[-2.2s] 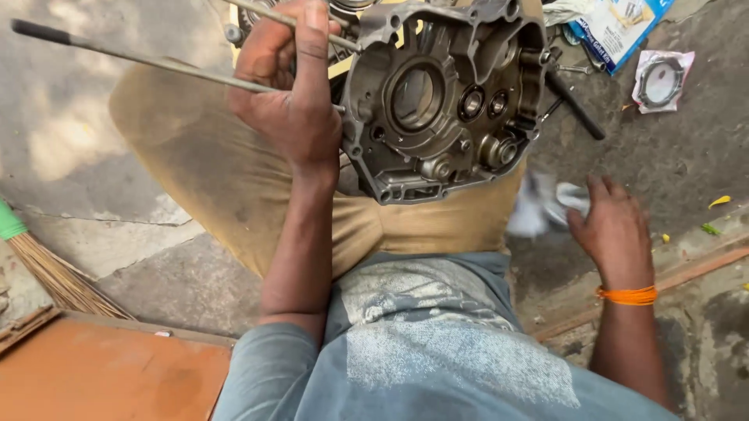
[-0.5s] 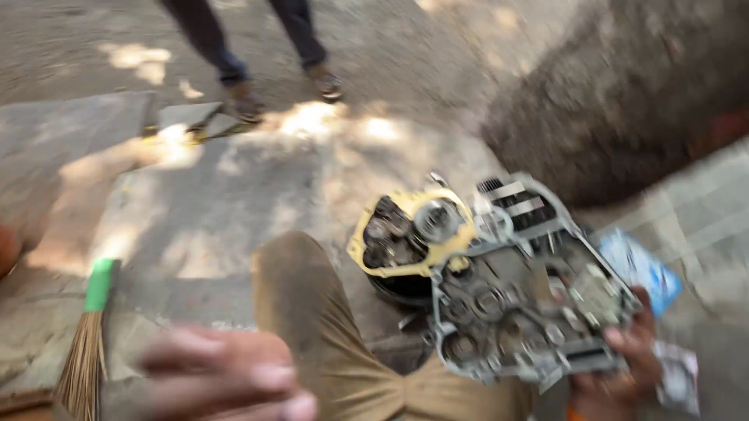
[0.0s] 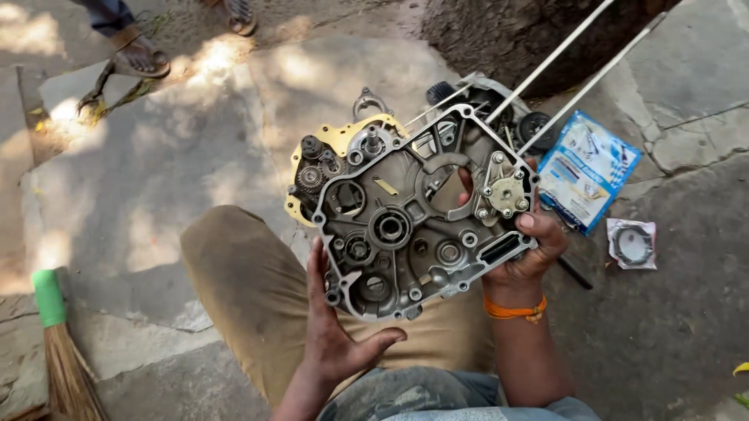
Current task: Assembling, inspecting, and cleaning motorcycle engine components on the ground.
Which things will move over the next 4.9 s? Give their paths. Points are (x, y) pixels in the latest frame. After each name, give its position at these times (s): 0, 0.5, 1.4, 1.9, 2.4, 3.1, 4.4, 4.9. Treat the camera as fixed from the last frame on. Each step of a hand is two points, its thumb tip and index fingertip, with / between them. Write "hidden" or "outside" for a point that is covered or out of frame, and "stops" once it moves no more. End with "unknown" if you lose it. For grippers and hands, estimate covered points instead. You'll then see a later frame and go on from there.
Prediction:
silver crankcase half with long studs: (421, 216) (380, 213) (377, 166) (365, 175) (366, 186) (360, 184) (328, 168) (338, 164)
left hand: (401, 334)/(306, 249) (335, 296)/(261, 230) (337, 270)/(270, 178) (332, 274)/(276, 192) (333, 264)/(282, 191) (324, 265)/(273, 194) (285, 252)/(231, 162) (308, 268)/(240, 184)
right hand: (527, 219)/(523, 153) (487, 234)/(476, 176) (503, 159)/(484, 141) (466, 158)/(450, 131) (461, 176)/(448, 152) (447, 172)/(438, 147) (450, 126)/(438, 126) (445, 154)/(427, 125)

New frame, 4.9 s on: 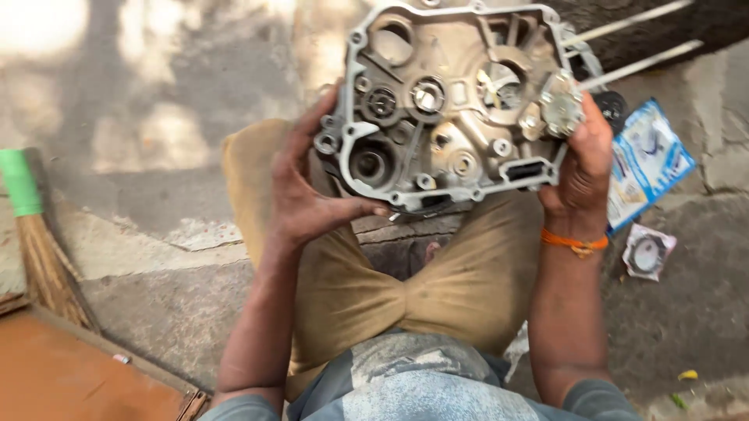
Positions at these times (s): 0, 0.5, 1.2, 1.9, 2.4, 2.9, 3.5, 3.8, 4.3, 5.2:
silver crankcase half with long studs: (451, 105) (457, 112) (440, 123) (441, 126) (435, 134) (427, 135) (426, 125) (422, 117) (419, 103) (404, 97)
left hand: (386, 216)/(333, 98) (385, 211)/(341, 104) (385, 201)/(350, 110) (383, 208)/(346, 120) (355, 157)/(351, 125) (347, 151)/(346, 133) (338, 101)/(363, 110) (342, 92)/(364, 100) (337, 90)/(359, 83) (327, 77)/(348, 82)
right hand: (581, 129)/(552, 86) (595, 131)/(573, 80) (543, 139)/(534, 102) (537, 143)/(529, 104) (513, 150)/(518, 118) (600, 134)/(611, 115) outside/(711, 116) outside/(706, 117) (514, 123)/(506, 123) (496, 106)/(484, 104)

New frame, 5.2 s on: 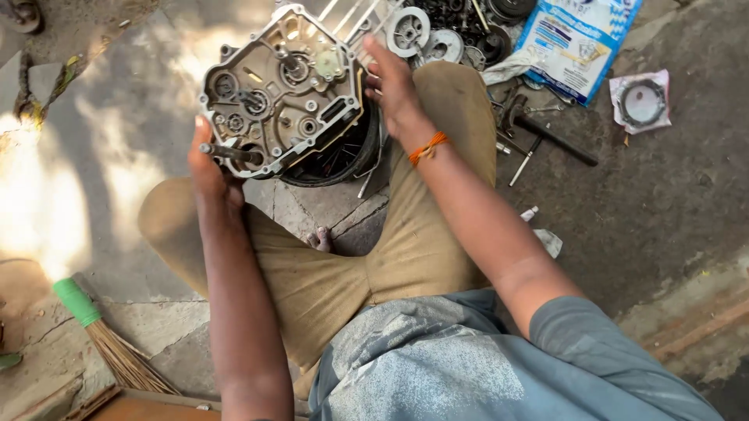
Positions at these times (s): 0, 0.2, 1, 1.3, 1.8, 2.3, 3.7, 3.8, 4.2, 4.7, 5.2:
silver crankcase half with long studs: (281, 94) (282, 93) (285, 97) (293, 96) (297, 98) (297, 98) (279, 85) (280, 90) (287, 104) (293, 87) (294, 106)
left hand: (199, 120)/(226, 110) (199, 115)/(230, 105) (205, 129)/(238, 130) (208, 128)/(245, 136) (215, 133)/(249, 153) (214, 136)/(245, 150) (210, 135)/(224, 133) (209, 136)/(220, 127) (194, 136)/(226, 132) (213, 163)/(210, 138) (223, 175)/(250, 165)
right hand: (367, 48)/(366, 50) (348, 33)/(348, 42) (344, 36)/(344, 54) (357, 18)/(355, 33) (359, 22)/(356, 27) (357, 22)/(360, 27) (411, 29)/(423, 40) (466, 53)/(473, 44) (553, 163)/(573, 142) (536, 160)/(548, 161) (526, 166)/(528, 185)

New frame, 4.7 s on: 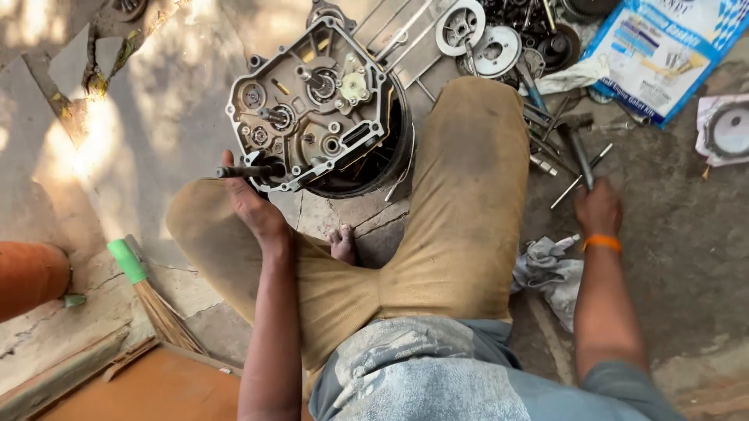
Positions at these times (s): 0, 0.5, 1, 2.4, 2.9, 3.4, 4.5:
silver crankcase half with long studs: (307, 108) (308, 126) (304, 127) (310, 126) (317, 121) (311, 113) (314, 130)
claw hammer with black handle: (580, 157) (573, 168) (349, 149) (355, 144) (436, 146) (451, 321) (427, 321)
left hand: (226, 178)/(229, 150) (237, 188)/(265, 178) (239, 185)/(266, 181) (247, 177)/(264, 168) (248, 176)/(266, 164) (208, 177)/(228, 158) (230, 112)/(267, 106)
right hand: (579, 185)/(592, 187) (554, 203)/(556, 223) (376, 203)/(405, 212) (357, 208)/(391, 210) (429, 220)/(448, 231) (480, 352)/(494, 331) (408, 44)/(398, 54)

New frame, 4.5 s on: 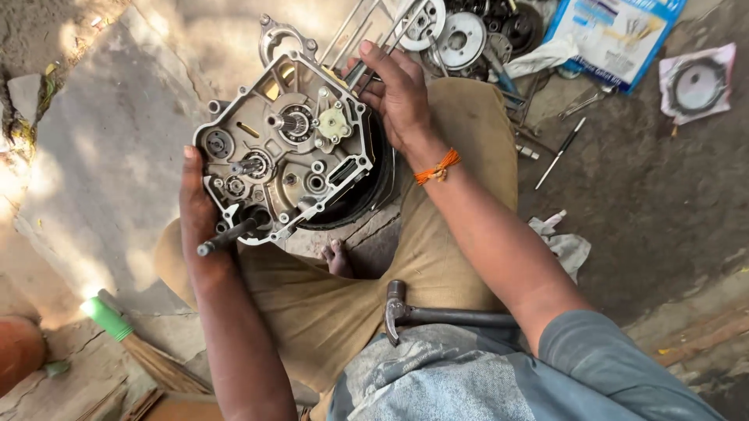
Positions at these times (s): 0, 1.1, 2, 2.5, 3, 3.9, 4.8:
silver crankcase half with long studs: (283, 150) (298, 185) (309, 190) (312, 194) (308, 199) (321, 162) (267, 191)
left hand: (186, 146)/(225, 130) (155, 193)/(203, 189) (191, 209)/(232, 186) (203, 194)/(241, 182) (213, 191)/(247, 191) (247, 177)/(256, 164) (173, 227)/(209, 202)
right hand: (370, 47)/(358, 56) (424, 96)/(416, 74) unknown

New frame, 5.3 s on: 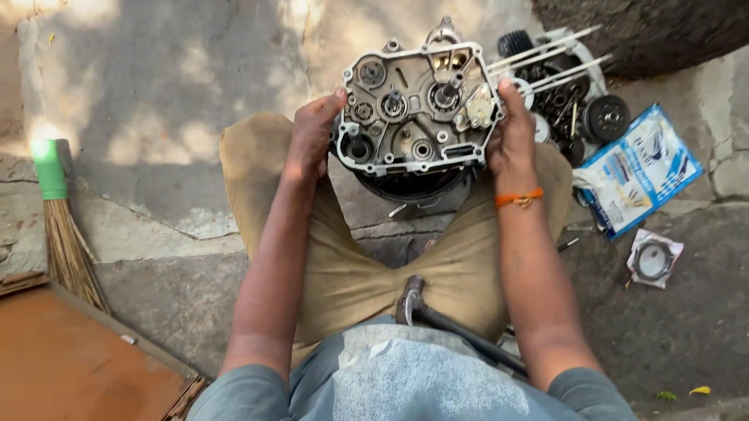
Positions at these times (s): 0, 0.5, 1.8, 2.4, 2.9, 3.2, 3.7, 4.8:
silver crankcase half with long studs: (415, 109) (418, 98) (408, 96) (402, 87) (402, 95) (404, 94) (411, 94) (423, 103)
claw hammer with black handle: (451, 326) (451, 326) (437, 182) (424, 142) (605, 255) (524, 335) hidden hidden
left hand: (341, 91)/(356, 100) (335, 108)/(346, 116) (324, 106)/(344, 106) (324, 105)/(343, 107) (323, 107)/(342, 111) (322, 108)/(343, 111) (328, 105)/(349, 112) (348, 74)/(353, 123)
right hand: (508, 87)/(496, 85) (508, 76)/(490, 72) (459, 238)/(465, 258) (445, 196)/(457, 212) (580, 285)/(572, 289) (524, 323)/(532, 327) (548, 290)/(551, 294) (556, 44)/(528, 60)

